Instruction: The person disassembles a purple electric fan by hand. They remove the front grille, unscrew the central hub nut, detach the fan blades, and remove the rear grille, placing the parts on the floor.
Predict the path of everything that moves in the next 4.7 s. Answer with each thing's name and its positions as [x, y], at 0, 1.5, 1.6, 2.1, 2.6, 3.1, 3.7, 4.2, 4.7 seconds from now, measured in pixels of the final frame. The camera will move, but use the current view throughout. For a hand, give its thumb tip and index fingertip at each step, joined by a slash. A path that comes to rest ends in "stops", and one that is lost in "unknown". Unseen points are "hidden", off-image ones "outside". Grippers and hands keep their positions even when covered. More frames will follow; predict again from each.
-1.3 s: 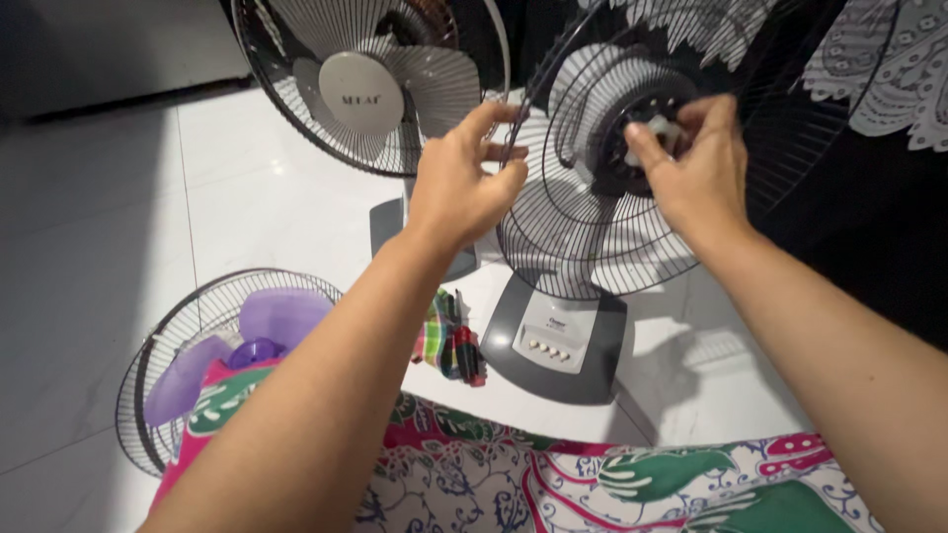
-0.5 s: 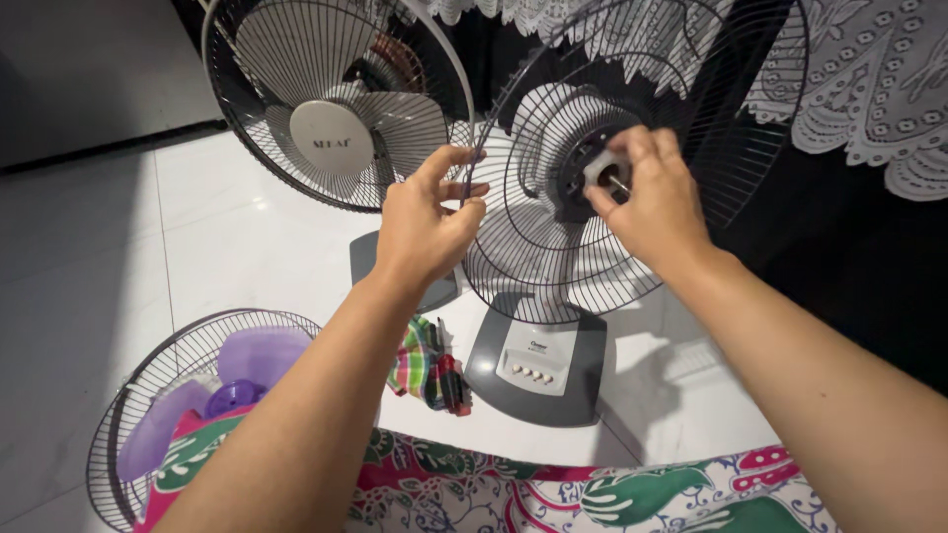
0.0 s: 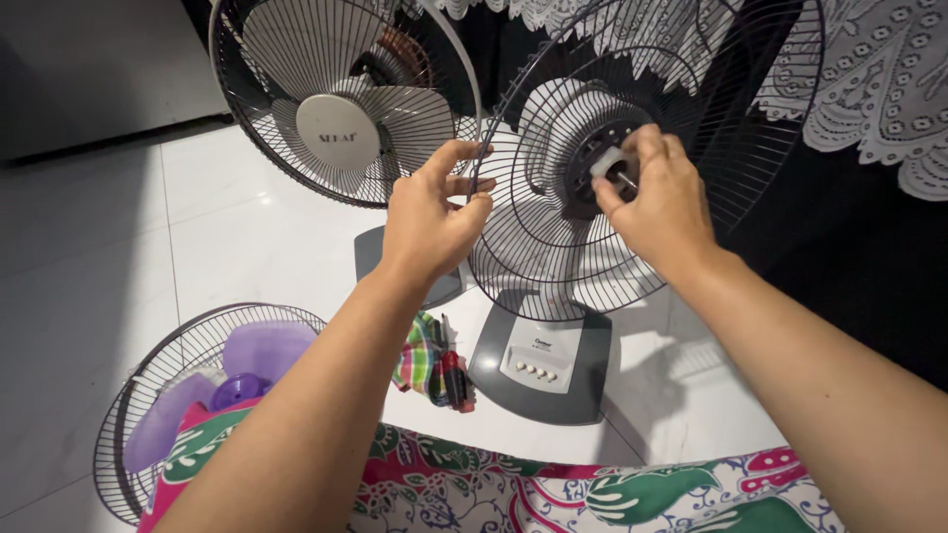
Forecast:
right hand: [599, 182]/[629, 148] [599, 171]/[635, 140] [598, 184]/[622, 143] [596, 175]/[636, 150] [594, 170]/[637, 146] [588, 174]/[636, 136] [590, 168]/[648, 136] [586, 175]/[640, 133] [588, 194]/[620, 142]

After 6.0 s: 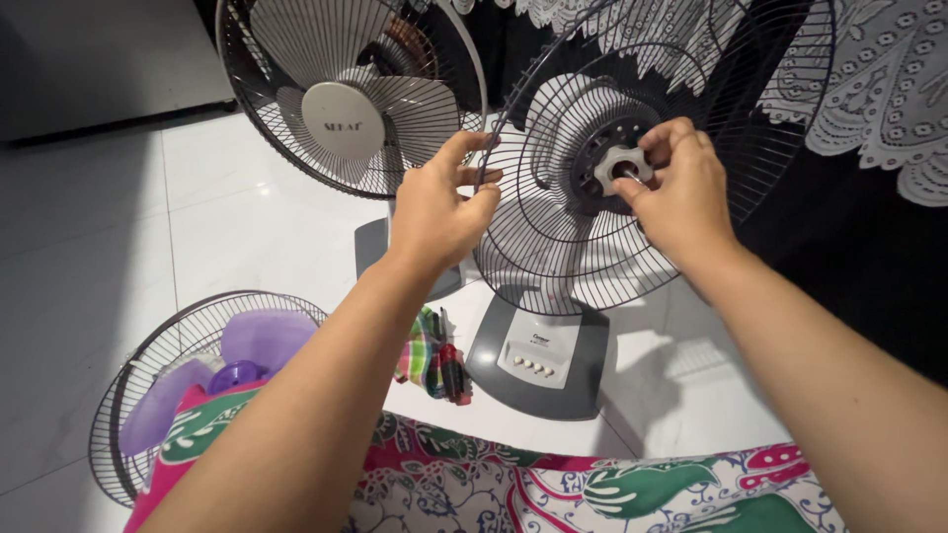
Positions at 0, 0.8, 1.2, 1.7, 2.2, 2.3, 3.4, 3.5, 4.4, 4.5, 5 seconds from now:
white plastic lock nut: [622, 170] [648, 172] [663, 156] [619, 141] [522, 187] [496, 196] [246, 388] [267, 411] [261, 401] stops
dark wire rear grille: [625, 157] [614, 156] [620, 157] [600, 152] [587, 143] stops
left hand: [489, 187]/[490, 138] [479, 191]/[482, 147] [490, 198]/[481, 156] [478, 189]/[451, 148] [428, 227]/[407, 186] [405, 229]/[390, 195] [133, 391]/[142, 396] [133, 388]/[140, 397] [215, 332]/[216, 337] [235, 316]/[235, 328] [390, 266]/[382, 226]
right hand: [618, 184]/[651, 146] [645, 174]/[648, 156] [660, 156]/[653, 152] [617, 150]/[604, 147] [518, 189]/[502, 193] [495, 203]/[477, 206] [248, 384]/[255, 378] [270, 404]/[275, 401] [252, 333]/[253, 341] [268, 317]/[262, 320] [427, 232]/[420, 233]

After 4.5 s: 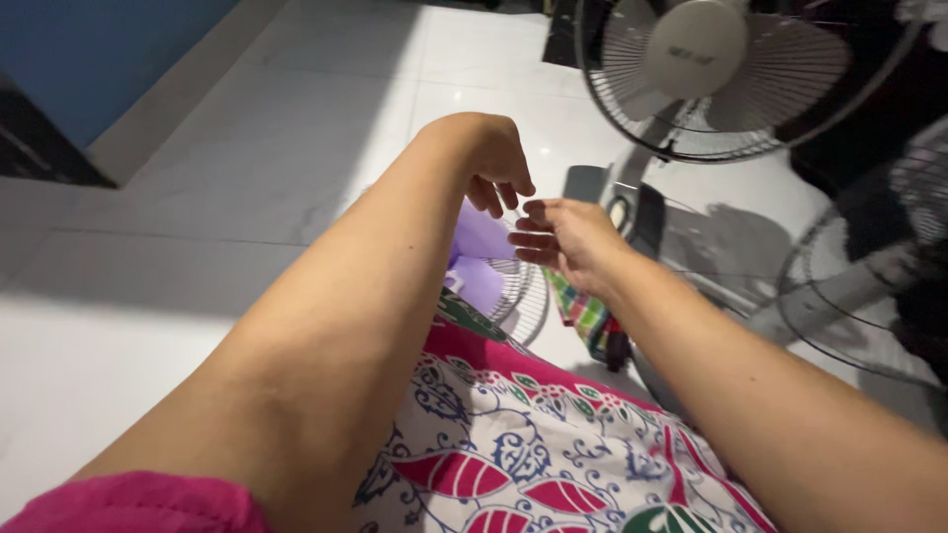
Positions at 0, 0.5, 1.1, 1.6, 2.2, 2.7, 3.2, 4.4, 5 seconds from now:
dark wire rear grille: [889, 274] [889, 274] outside outside outside outside outside [798, 142] [540, 183]
left hand: [528, 193]/[514, 204] [727, 213]/[709, 171] outside/[915, 97] [895, 121]/[891, 121] [921, 88]/[903, 112] [893, 89]/[881, 130] [841, 63]/[843, 122] [580, 102]/[583, 124] [383, 173]/[393, 179]
right hand: [538, 209]/[525, 209] [805, 196]/[783, 194] outside outside outside outside outside outside [677, 189]/[680, 169]

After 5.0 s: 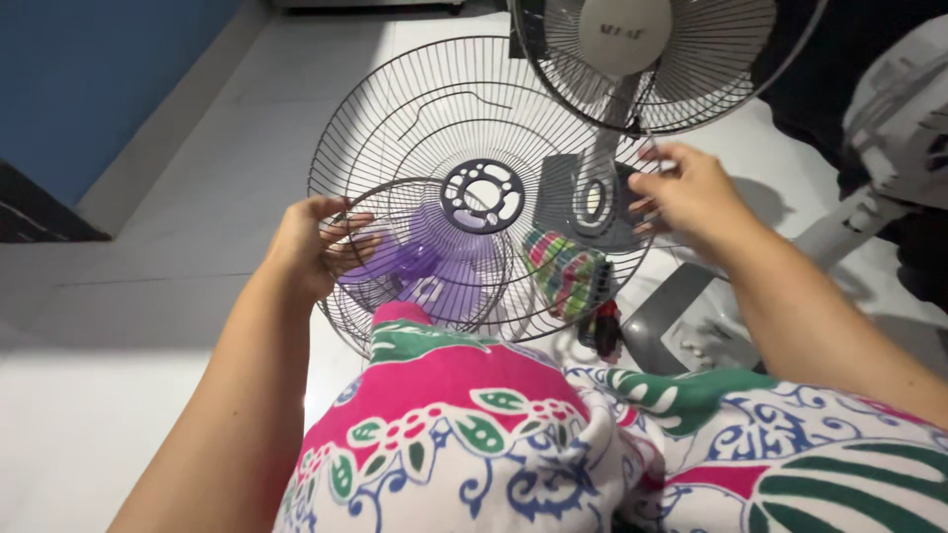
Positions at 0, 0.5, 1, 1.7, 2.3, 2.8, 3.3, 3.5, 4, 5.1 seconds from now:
white plastic lock nut: [425, 292] [425, 292] [425, 292] [425, 292] [416, 295] [346, 289] [344, 285] [344, 285] [344, 285] hidden
dark wire rear grille: [483, 195] [395, 237] [403, 269] [417, 265] [399, 273] [319, 274] [321, 263] stops
wire front grille with rim: [415, 266] [415, 266] [415, 266] [415, 266] [400, 278] [331, 283] stops
purple fan blades: [415, 262] [415, 262] [415, 262] [415, 262] [398, 263] [333, 267] stops
grey fan stand with motor and push buttons: [829, 237] [829, 237] [829, 237] [829, 237] [829, 237] [829, 237] [829, 237] [829, 237] [816, 270] [886, 263]
left hand: [333, 205]/[348, 209] [291, 271]/[311, 278] [322, 299]/[330, 303] [379, 359]/[379, 355] [367, 357]/[364, 354] [330, 348]/[326, 350] [398, 321]/[398, 324] [455, 304]/[455, 308] [607, 269]/[609, 283] [674, 260]/[672, 266]
right hand: [635, 181]/[638, 159] [511, 268]/[517, 248] [503, 281]/[503, 274] [511, 285]/[518, 282] [504, 288]/[516, 271] [515, 291]/[526, 275] [524, 292]/[535, 276] [551, 298]/[554, 279] [715, 327]/[753, 319] [822, 295]/[880, 286]

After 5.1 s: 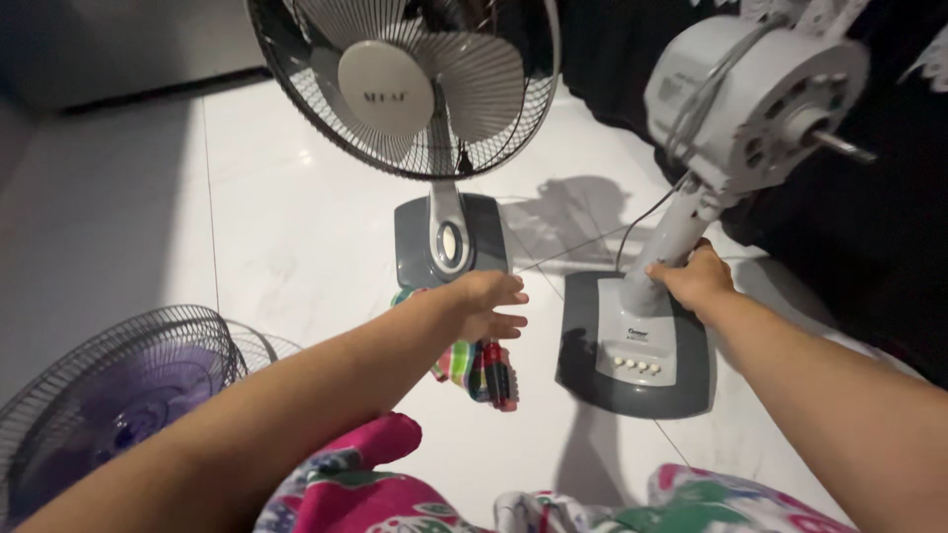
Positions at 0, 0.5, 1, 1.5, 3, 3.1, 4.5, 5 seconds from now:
grey fan stand with motor and push buttons: [678, 234] [676, 238] [598, 237] stops
Sekai fan with white blades: [385, 92] [385, 92] [385, 92] [385, 92] [389, 137] [376, 132] [364, 184] [282, 208]
colourful checked cloth: [459, 360] [459, 360] [459, 360] [428, 317] [189, 333] stops
red and black screwdriver: [496, 370] [496, 370] [496, 370] [490, 374] [480, 333] stops
left hand: [517, 284]/[520, 287] [559, 264]/[557, 269] [470, 318]/[468, 323] [439, 386]/[478, 357] [297, 93]/[306, 114] [286, 87]/[301, 106] [210, 146]/[220, 180] [225, 90]/[107, 40]
right hand: [648, 271]/[686, 248] [655, 256]/[686, 225] [543, 354]/[552, 329] [514, 416]/[486, 380] [519, 156]/[535, 149] [522, 143]/[529, 141] [538, 174]/[521, 185] [503, 125]/[538, 77]

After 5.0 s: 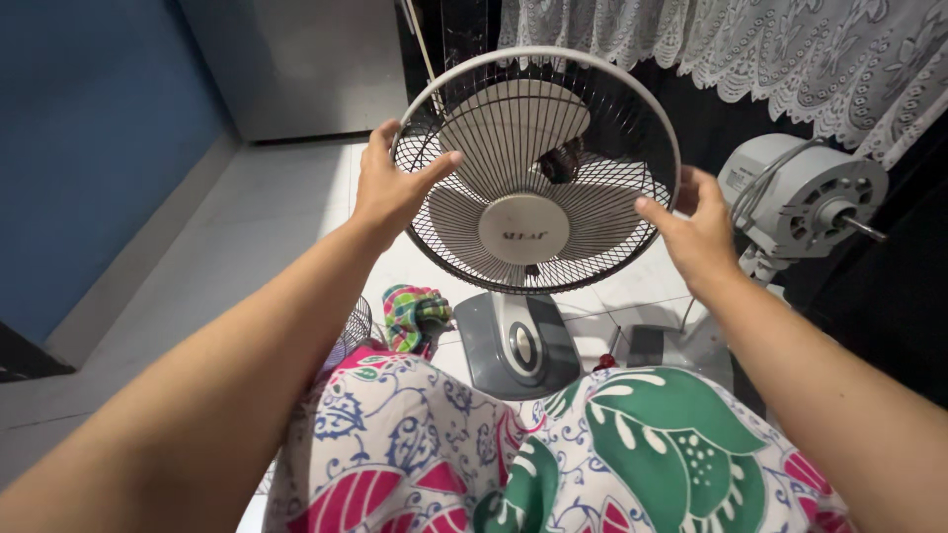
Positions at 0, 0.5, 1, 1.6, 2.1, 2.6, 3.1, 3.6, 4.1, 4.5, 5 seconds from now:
Sekai fan with white blades: [524, 231] [527, 222] [525, 229] [523, 232] [524, 237] [541, 253] [545, 242] [521, 244] [534, 243] [551, 236] [567, 222]
left hand: [459, 160]/[394, 125] [471, 150]/[424, 85] [468, 175]/[424, 104] [457, 168]/[407, 107] [420, 214]/[406, 228] [461, 271]/[445, 274] [459, 261]/[445, 263] [449, 177]/[417, 151] [468, 183]/[411, 157] [487, 179]/[424, 160] [499, 171]/[482, 177]
right hand: [639, 204]/[673, 171] [643, 179]/[684, 130] [630, 184]/[682, 137] [634, 179]/[676, 128] [633, 170]/[676, 122] [665, 243]/[679, 224] [661, 234]/[685, 208] [599, 184]/[651, 99] [613, 184]/[656, 113] [608, 183]/[677, 124] [586, 182]/[634, 115]

